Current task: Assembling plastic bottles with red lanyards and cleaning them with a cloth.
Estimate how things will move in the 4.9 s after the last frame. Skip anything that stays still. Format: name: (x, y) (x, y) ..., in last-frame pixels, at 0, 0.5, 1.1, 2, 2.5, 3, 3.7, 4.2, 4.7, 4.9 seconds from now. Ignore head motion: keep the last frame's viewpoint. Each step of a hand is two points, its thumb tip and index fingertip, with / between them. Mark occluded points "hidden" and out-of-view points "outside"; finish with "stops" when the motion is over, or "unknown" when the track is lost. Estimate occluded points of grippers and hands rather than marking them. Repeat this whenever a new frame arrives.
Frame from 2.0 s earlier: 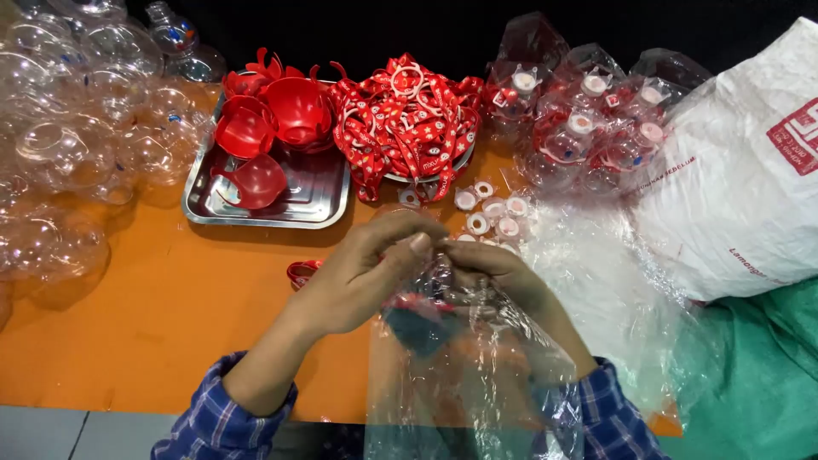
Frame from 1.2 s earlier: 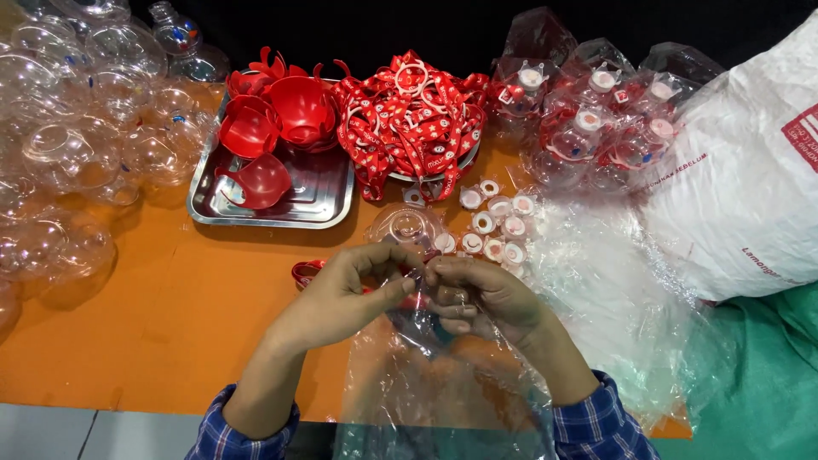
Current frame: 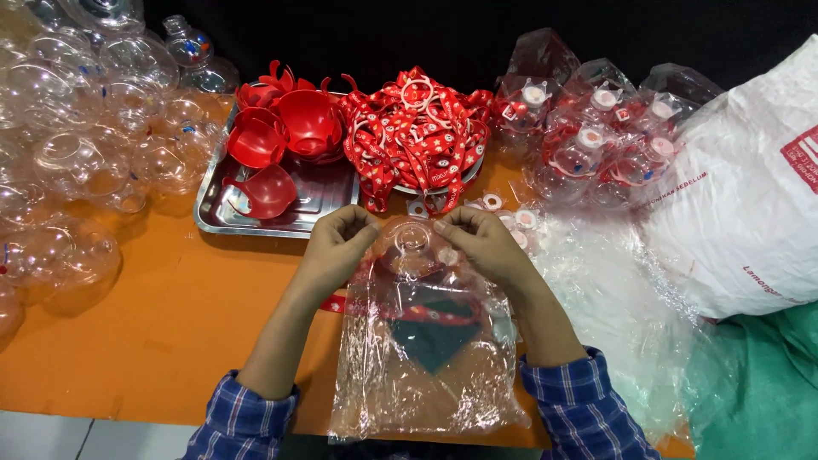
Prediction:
clear plastic bag: (426, 339) (412, 250) (413, 224) (408, 233) (408, 235) (408, 255) stops
left hand: (375, 229)/(380, 230) (384, 242)/(387, 238) (358, 266)/(370, 218) (365, 274)/(382, 249) (369, 264)/(377, 266) (365, 280)/(368, 279) (371, 273)/(371, 276) (370, 279)/(362, 291) (405, 304)/(386, 242) (414, 300)/(401, 277)
right hand: (436, 226)/(438, 230) (429, 232)/(430, 233) (483, 201)/(465, 208) (454, 270)/(457, 241) (449, 268)/(449, 274) (446, 284)/(454, 284) (446, 274)/(449, 279) (441, 284)/(449, 290) (418, 307)/(451, 243) (420, 300)/(432, 290)

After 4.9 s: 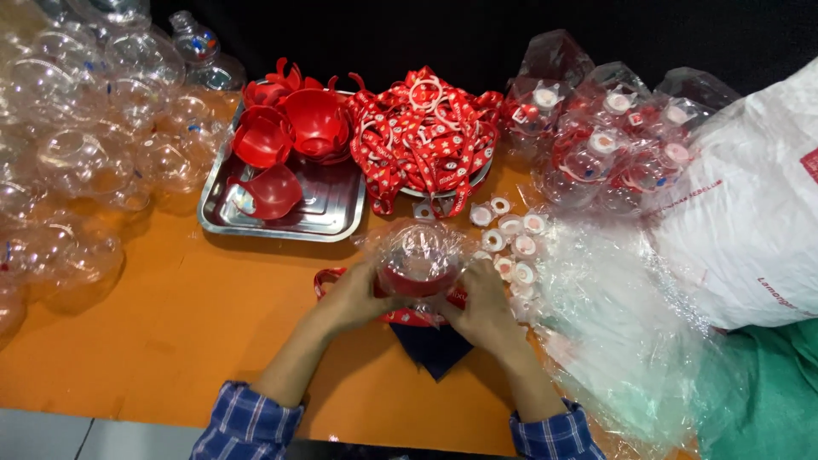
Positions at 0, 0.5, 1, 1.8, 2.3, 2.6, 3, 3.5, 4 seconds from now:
clear plastic bag: (418, 258) (417, 242) (416, 285) (412, 259) (410, 258) (408, 257) (405, 261) (401, 263) (403, 256)
clear bottle with red base and lanyard: (418, 262) (417, 249) (412, 288) (408, 272) (406, 270) (406, 276) (405, 275) (397, 263) (396, 260)
left hand: (423, 302)/(409, 277) (410, 296)/(400, 237) (402, 259)/(405, 248) (373, 254)/(365, 224) (380, 234)/(381, 244) (366, 219)/(376, 246) (383, 236)/(374, 234) (377, 296)/(335, 231) (412, 356)/(378, 299)
right hand: (428, 301)/(440, 291) (432, 292)/(447, 278) (440, 244)/(440, 279) (454, 233)/(454, 259) (442, 240)/(452, 231) (406, 256)/(438, 210) (416, 251)/(428, 225) (415, 256)/(430, 222) (455, 203)/(413, 210)

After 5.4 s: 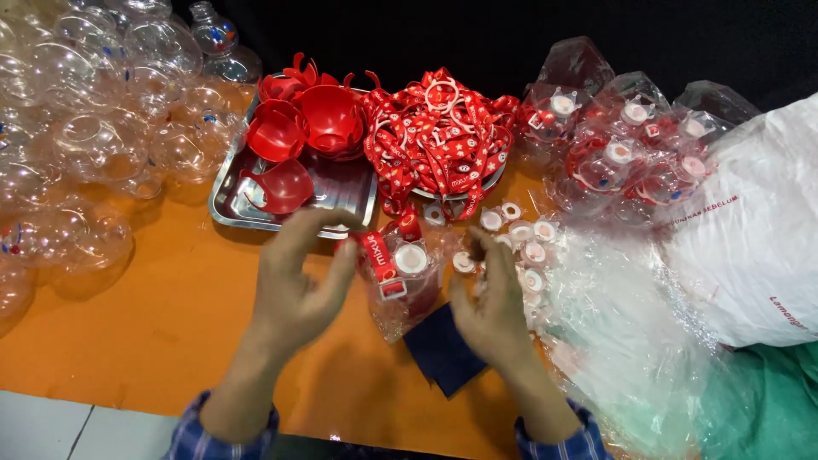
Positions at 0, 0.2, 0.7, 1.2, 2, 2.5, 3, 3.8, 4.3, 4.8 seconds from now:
clear plastic bag: (406, 281) (406, 281) (393, 273) (399, 266) (390, 252) (389, 250) (384, 255) (383, 286) stops
clear bottle with red base and lanyard: (406, 275) (406, 275) (391, 273) (389, 272) (390, 263) (392, 264) (390, 262) (390, 267) (393, 269) (393, 277)
left hand: (350, 245)/(357, 220) (405, 229)/(419, 194) (374, 248)/(346, 228) (370, 241)/(368, 249) (376, 218)/(399, 207) (372, 216)/(388, 201) (336, 232)/(350, 240) (371, 276)/(340, 222) (352, 299)/(356, 310) (353, 288)/(351, 229)
right hand: (455, 277)/(469, 232) (403, 349)/(437, 273) (443, 268)/(459, 224) (402, 290)/(421, 245) (392, 272)/(399, 251) (389, 273)/(397, 254) (398, 266)/(403, 247) (450, 266)/(487, 239) (416, 318)/(404, 318) (497, 272)/(454, 232)

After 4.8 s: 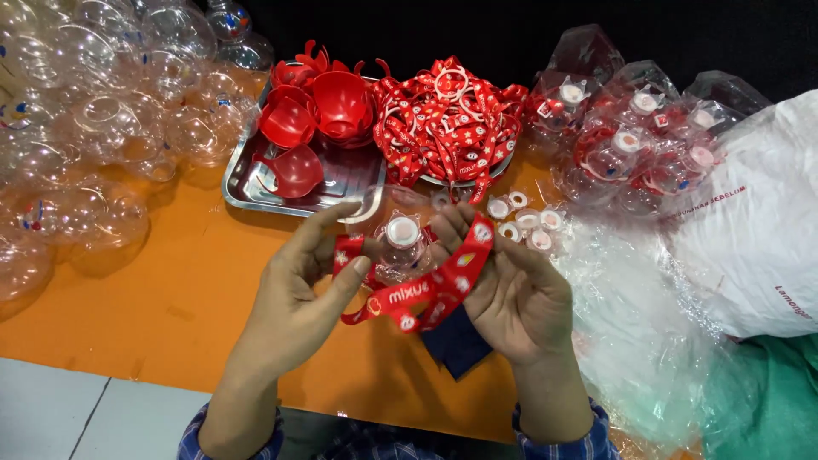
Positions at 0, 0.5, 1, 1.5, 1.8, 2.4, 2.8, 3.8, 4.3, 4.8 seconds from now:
clear plastic bag: (400, 236) (400, 236) (400, 236) (400, 236) (400, 236) (400, 236) (400, 236) (395, 262) (393, 261) (395, 254)
clear bottle with red base and lanyard: (401, 250) (432, 248) (419, 244) (404, 242) (401, 243) (396, 244) (398, 244) (394, 246) stops
left hand: (363, 261)/(361, 205) (476, 286)/(444, 179) (441, 116)/(452, 67) (383, 162)/(449, 74) (374, 126)/(434, 55) (416, 120)/(416, 111) (437, 110)/(456, 90) (383, 239)/(371, 216) (365, 253)/(366, 229) (360, 255)/(365, 226)
right hand: (503, 246)/(461, 210) (584, 198)/(485, 147) (587, 201)/(498, 162) (530, 230)/(486, 177) (469, 230)/(486, 233) (453, 156)/(430, 157) (402, 154)/(387, 146) (393, 206)/(391, 202) (416, 257)/(399, 223) (403, 266)/(388, 216)

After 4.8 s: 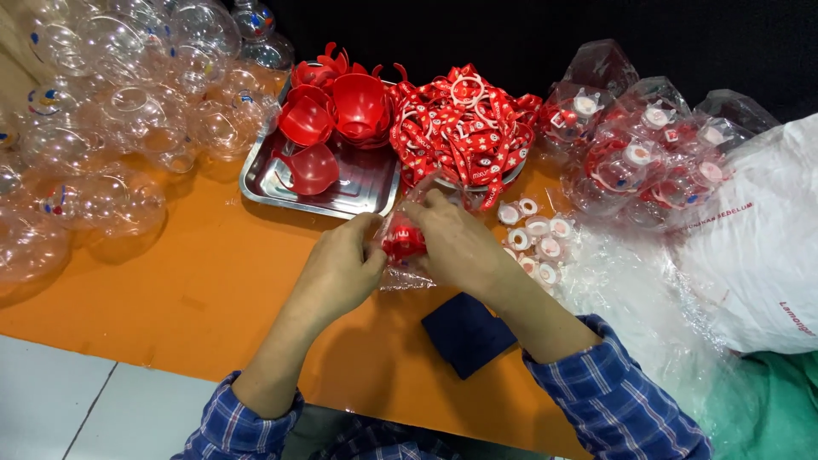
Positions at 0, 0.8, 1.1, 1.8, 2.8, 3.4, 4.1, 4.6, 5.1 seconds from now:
clear plastic bag: (409, 256) (426, 250) (424, 256) (415, 257) (406, 268) (399, 263) (415, 264) (427, 268) (435, 275)
clear bottle with red base and lanyard: (406, 249) (417, 241) (427, 241) (418, 247) (407, 252) (400, 252) (416, 250) (428, 253) (445, 242)
left hand: (376, 255)/(380, 227) (435, 240)/(403, 190) (414, 218)/(403, 193) (409, 254)/(406, 216) (375, 235)/(393, 203) (361, 230)/(355, 209) (404, 243)/(388, 204) (431, 260)/(408, 201) (467, 216)/(425, 215)
right hand: (416, 268)/(403, 219) (450, 121)/(432, 145) (468, 119)/(445, 140) (456, 114)/(431, 131) (451, 134)/(427, 147) (442, 143)/(418, 155) (455, 81)/(431, 115) (467, 75)/(443, 111) (473, 85)/(449, 119)

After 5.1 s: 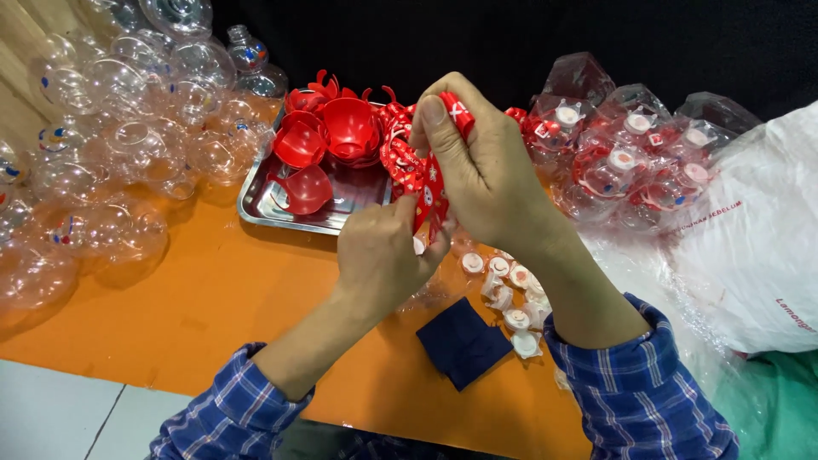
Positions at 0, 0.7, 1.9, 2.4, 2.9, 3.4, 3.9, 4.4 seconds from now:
clear plastic bag: (422, 284) (400, 275) (394, 278) (393, 276) (392, 277) (406, 273) (401, 273) (395, 267)
clear bottle with red base and lanyard: (423, 249) (402, 260) (399, 263) (397, 263) (398, 266) (398, 263) (397, 265) (391, 266)
left hand: (450, 224)/(410, 226) (407, 241)/(412, 222) (402, 242)/(402, 227) (404, 243)/(403, 230) (402, 241)/(402, 228) (396, 267)/(372, 229) (376, 264)/(373, 245) (357, 257)/(365, 211)
right hand: (426, 102)/(412, 133) (526, 134)/(505, 152) (415, 241)/(430, 224) (429, 234)/(422, 212) (416, 243)/(411, 225) (413, 233)/(406, 210) (406, 230)/(400, 215) (401, 230)/(397, 225)

